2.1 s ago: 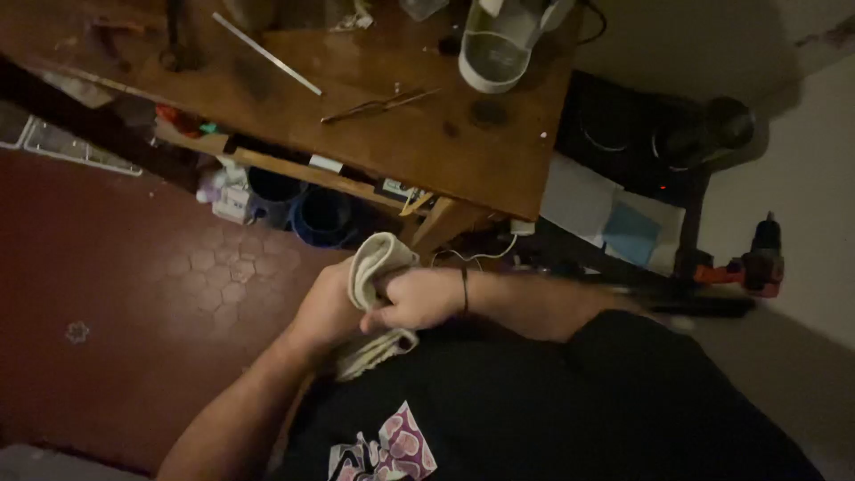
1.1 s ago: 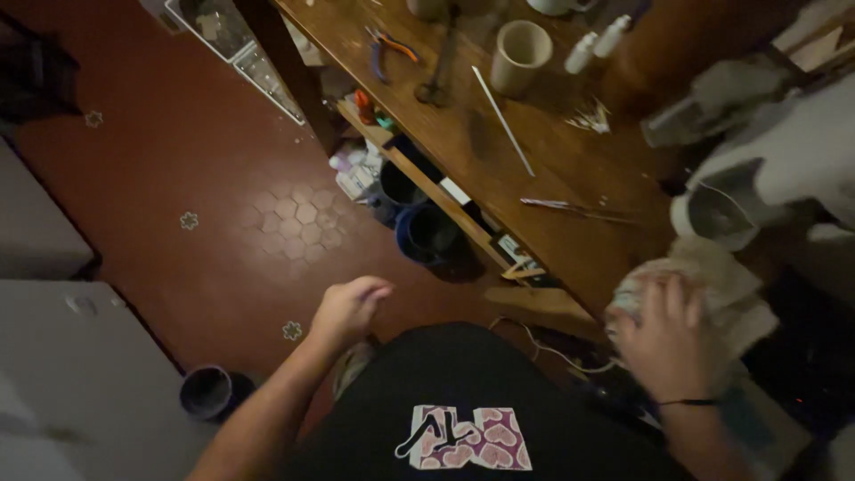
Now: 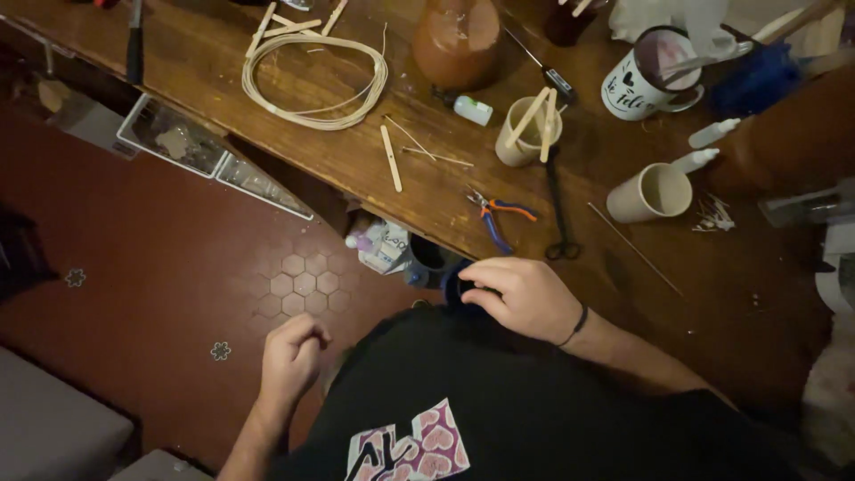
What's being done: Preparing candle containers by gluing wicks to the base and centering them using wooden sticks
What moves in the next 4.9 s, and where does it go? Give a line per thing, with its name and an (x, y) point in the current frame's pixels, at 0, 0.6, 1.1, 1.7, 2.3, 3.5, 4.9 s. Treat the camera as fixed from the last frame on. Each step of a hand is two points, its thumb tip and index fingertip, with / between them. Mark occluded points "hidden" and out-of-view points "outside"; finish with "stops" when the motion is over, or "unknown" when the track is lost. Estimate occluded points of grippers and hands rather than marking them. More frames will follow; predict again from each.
thin metal tube: (636, 249) (636, 249) (636, 249) (636, 249) (636, 249) (625, 250) (525, 154)
wick with metal tab: (410, 138) (410, 138) (394, 131) (333, 139) (351, 153) (354, 137) (301, 109)
left hand: (310, 344)/(325, 345) (311, 182)/(319, 187) (295, 114)/(308, 115) (323, 146)/(333, 138) (336, 155)/(354, 138) (349, 146)/(356, 135) (296, 113)/(296, 104)
right hand: (464, 297)/(462, 277) (401, 145)/(407, 134) (387, 122)/(392, 123) (324, 114)/(335, 117) (351, 145)/(358, 148) (611, 232)/(605, 233) (481, 119)/(486, 123)

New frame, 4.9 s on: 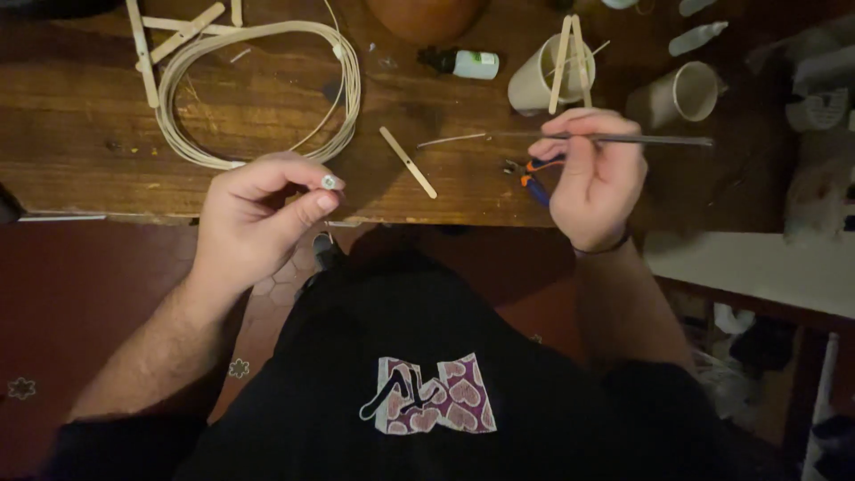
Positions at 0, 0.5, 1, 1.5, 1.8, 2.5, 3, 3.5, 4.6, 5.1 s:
thin metal tube: (608, 138) (467, 194) (434, 201) (429, 205) (426, 208) (415, 205) (340, 225) (343, 204) (348, 195) (345, 193)
wick with metal tab: (329, 182) (266, 111) (311, 100) (332, 111) (327, 113) (410, 175) (357, 177) (368, 161) (380, 123) (378, 122)
glue bottle with black nozzle: (468, 63) (468, 63) (468, 63) (468, 63) (468, 63) (468, 63) (449, 59) (490, 26) outside (440, 0)
left hand: (341, 198)/(335, 187) (259, 106)/(255, 106) (279, 56)/(276, 52) (318, 84)/(316, 72) (315, 84)/(309, 73) (418, 211)/(414, 183) (354, 214)/(347, 194) (358, 203)/(357, 181) (370, 172)/(366, 151) (369, 170)/(365, 149)
right hand: (583, 134)/(572, 126) (466, 208)/(456, 221) (451, 215)/(437, 218) (443, 218)/(433, 219) (441, 221)/(431, 221) (412, 214)/(412, 222) (458, 73)/(457, 48) (469, 42)/outside outside outside

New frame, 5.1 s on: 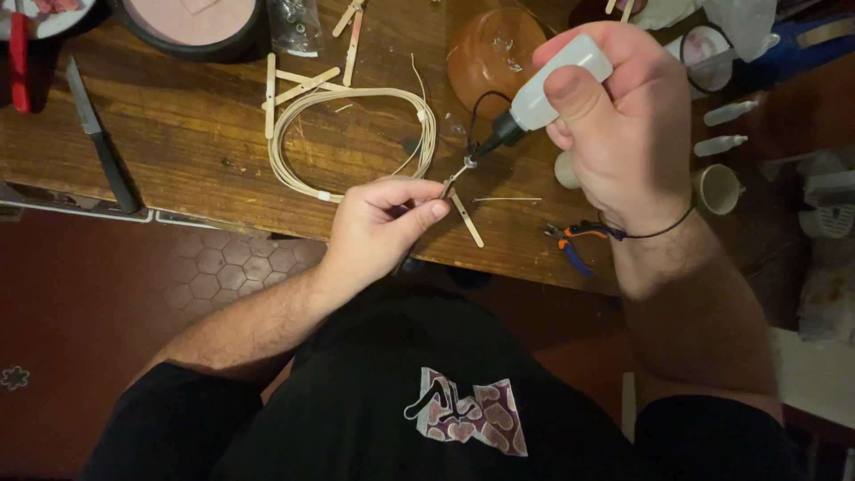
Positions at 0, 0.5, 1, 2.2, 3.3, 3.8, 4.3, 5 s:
thin metal tube: (425, 224) (427, 221) (426, 221) (422, 220) (416, 218) (367, 212) (409, 222) (713, 287)
wick with metal tab: (461, 171) (457, 169) (453, 164) (449, 163) (433, 160) (367, 152) (423, 167) (735, 239)
glue bottle with black nozzle: (549, 92) (549, 91) (546, 89) (536, 91) (550, 102) (528, 154) (519, 143) (528, 130)
left hand: (446, 209)/(445, 191) (442, 205)/(451, 188) (434, 199)/(451, 188) (426, 198)/(445, 192) (417, 197)/(436, 188) (367, 188)/(381, 177) (425, 200)/(430, 185) (730, 284)/(719, 257)
right hand: (551, 65)/(542, 61) (561, 61)/(543, 61) (560, 62)/(542, 56) (547, 69)/(533, 58) (583, 72)/(552, 77) (521, 165)/(529, 137) (520, 161)/(528, 129) (689, 299)/(704, 284)

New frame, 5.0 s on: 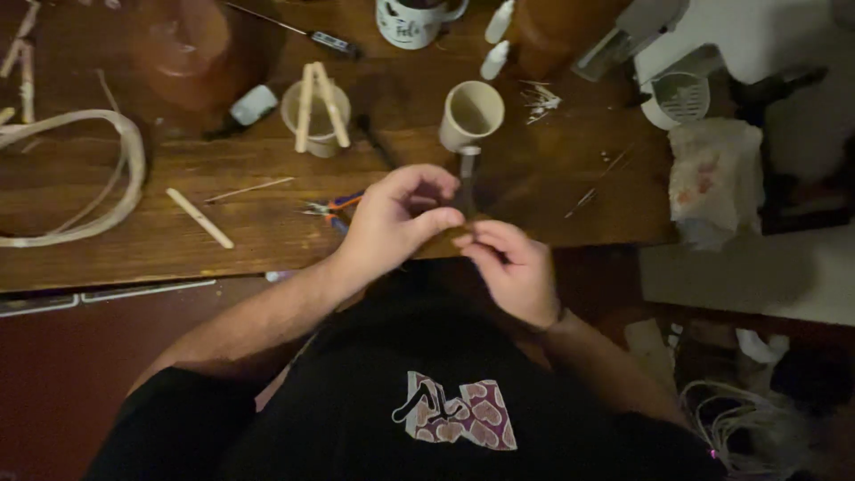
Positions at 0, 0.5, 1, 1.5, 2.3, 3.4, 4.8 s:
thin metal tube: (468, 224) (566, 227) (540, 242) (544, 223) (543, 215) (512, 180) (485, 138)
wick with metal tab: (469, 163) (557, 173) (491, 149) (502, 135) (507, 138) hidden hidden
beige cup: (470, 115) (482, 115) (498, 128) (506, 136) (498, 145) (473, 160) (462, 157)
left hand: (466, 217)/(452, 189) (488, 156)/(478, 89) (497, 143)/(492, 98) (507, 144)/(498, 106) (503, 164)/(490, 114) (484, 181)/(466, 128) (471, 188)/(460, 128)
right hand: (460, 245)/(467, 223) (563, 253)/(565, 238) (541, 241)/(524, 236) (524, 192)/(518, 207) (526, 178)/(514, 183) (503, 169)/(475, 166) (465, 146)/(467, 139)

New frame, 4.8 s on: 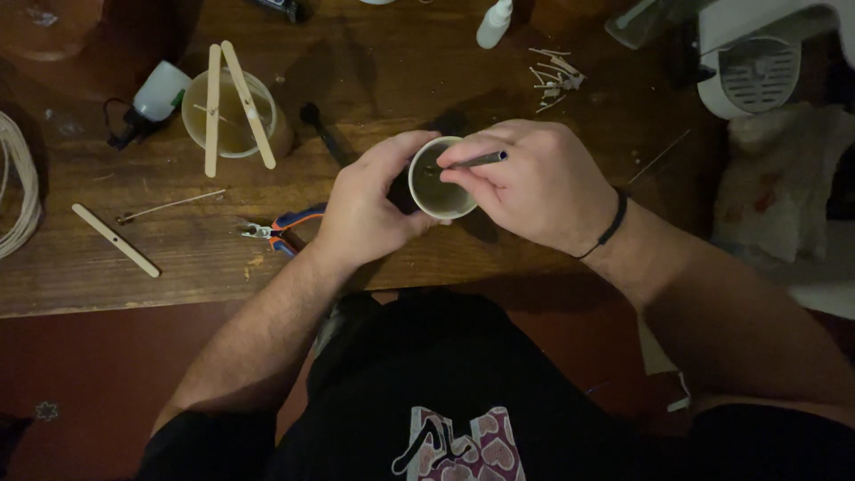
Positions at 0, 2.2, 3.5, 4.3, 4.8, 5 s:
thin metal tube: (470, 163) (682, 243) outside outside outside outside
wick with metal tab: (174, 203) (174, 203) (191, 216) (33, 218) (17, 228) (19, 236)
beige cup: (442, 178) (412, 191) stops
right hand: (443, 172)/(445, 164) (707, 224)/(703, 247) (153, 230)/(148, 223) outside outside outside

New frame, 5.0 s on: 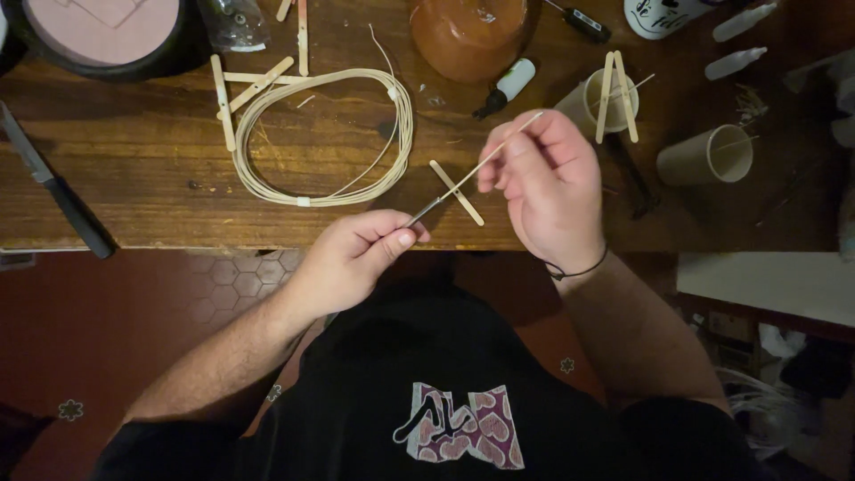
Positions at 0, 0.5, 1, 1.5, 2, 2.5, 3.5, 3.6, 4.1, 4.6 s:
thin metal tube: (403, 227) (400, 232) (398, 242) (398, 231) (394, 220) (390, 201) (381, 200) (381, 200) (382, 202) (383, 207)
wick with metal tab: (490, 156) (440, 196) (438, 206) (446, 184) (442, 167) (425, 142) (416, 136) (416, 137) (416, 141) (416, 144)
glue bottle with black nozzle: (512, 81) (512, 81) (501, 90) (534, 100) (522, 69) (490, 48) (473, 34) (475, 33) (475, 41) (478, 42)
left hand: (417, 228)/(433, 233) (403, 241)/(420, 246) (399, 255)/(413, 261) (400, 244)/(419, 251) (399, 232)/(422, 237) (391, 215)/(418, 222) (384, 213)/(414, 219) (384, 214)/(415, 219) (383, 216)/(414, 221) (384, 221)/(415, 225)
right hand: (505, 139)/(501, 138) (516, 96)/(535, 96) (497, 78)/(495, 91) (574, 80)/(520, 76) (551, 56)/(532, 41) (511, 25)/(509, 10) (499, 9)/outside (504, 7)/outside (499, 14)/(487, 8) (501, 14)/(491, 8)

